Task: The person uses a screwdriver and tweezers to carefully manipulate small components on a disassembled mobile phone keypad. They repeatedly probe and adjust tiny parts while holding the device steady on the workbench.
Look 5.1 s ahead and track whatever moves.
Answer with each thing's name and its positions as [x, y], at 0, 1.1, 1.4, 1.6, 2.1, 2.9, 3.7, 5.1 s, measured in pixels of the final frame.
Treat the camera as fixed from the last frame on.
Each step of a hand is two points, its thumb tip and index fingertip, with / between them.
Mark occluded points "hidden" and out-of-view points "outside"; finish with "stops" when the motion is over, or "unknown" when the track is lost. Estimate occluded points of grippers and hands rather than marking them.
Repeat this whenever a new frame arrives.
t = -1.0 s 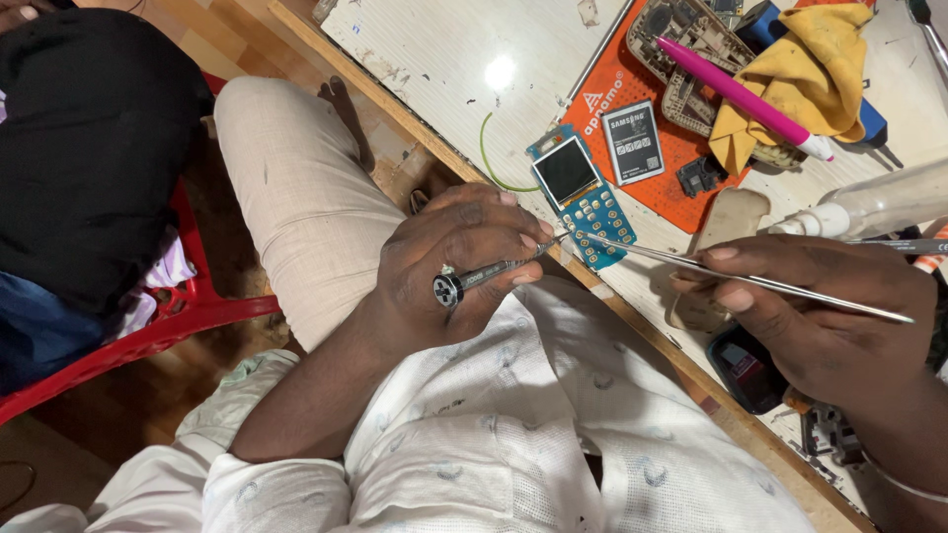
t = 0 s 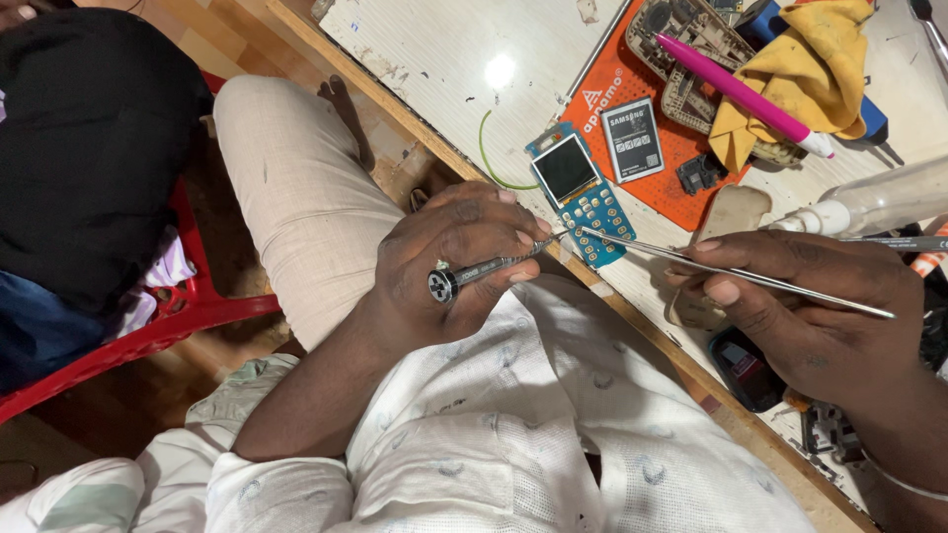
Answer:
metal precision screwdriver: [493, 266] [493, 264] [489, 261] [488, 261] [490, 260] [487, 260] [480, 256] [468, 248]
left hand: [538, 268]/[517, 245] [538, 267]/[519, 243] [534, 266]/[510, 246] [534, 265]/[513, 241] [536, 264]/[515, 242] [536, 265]/[514, 241] [530, 269]/[506, 239] [518, 262]/[497, 232]
right hand: [711, 287]/[702, 247] [710, 284]/[702, 245] [710, 283]/[700, 246] [709, 286]/[701, 247] [712, 286]/[705, 247] [708, 287]/[700, 248] [707, 289]/[703, 261] [702, 294]/[699, 272]

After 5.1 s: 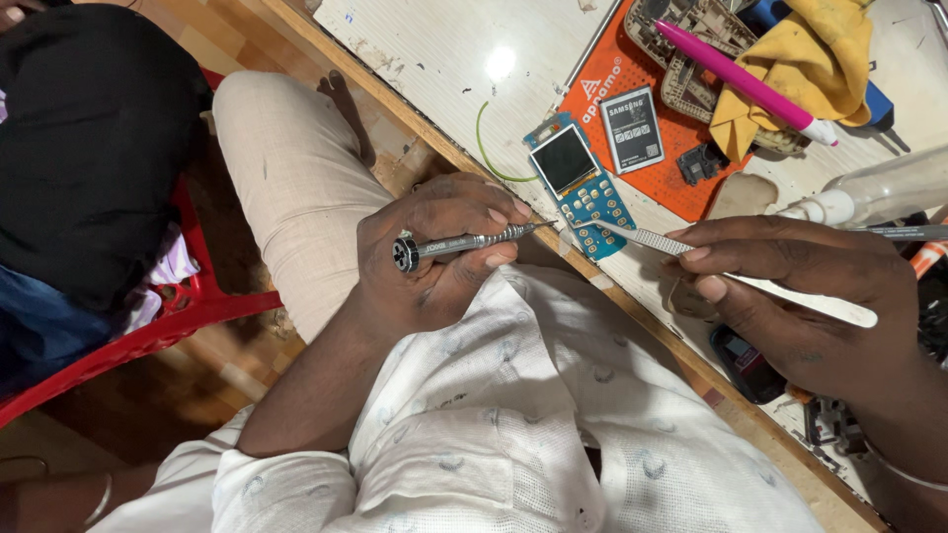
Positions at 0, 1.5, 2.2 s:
metal precision screwdriver: [467, 243] [314, 38] outside
steel tweezers: [726, 268] [840, 243] outside
left hand: [517, 257]/[496, 227] [386, 109]/[366, 70] [526, 21]/[473, 4]
right hand: [703, 286]/[700, 264] [835, 256]/[823, 209] [874, 182]/outside

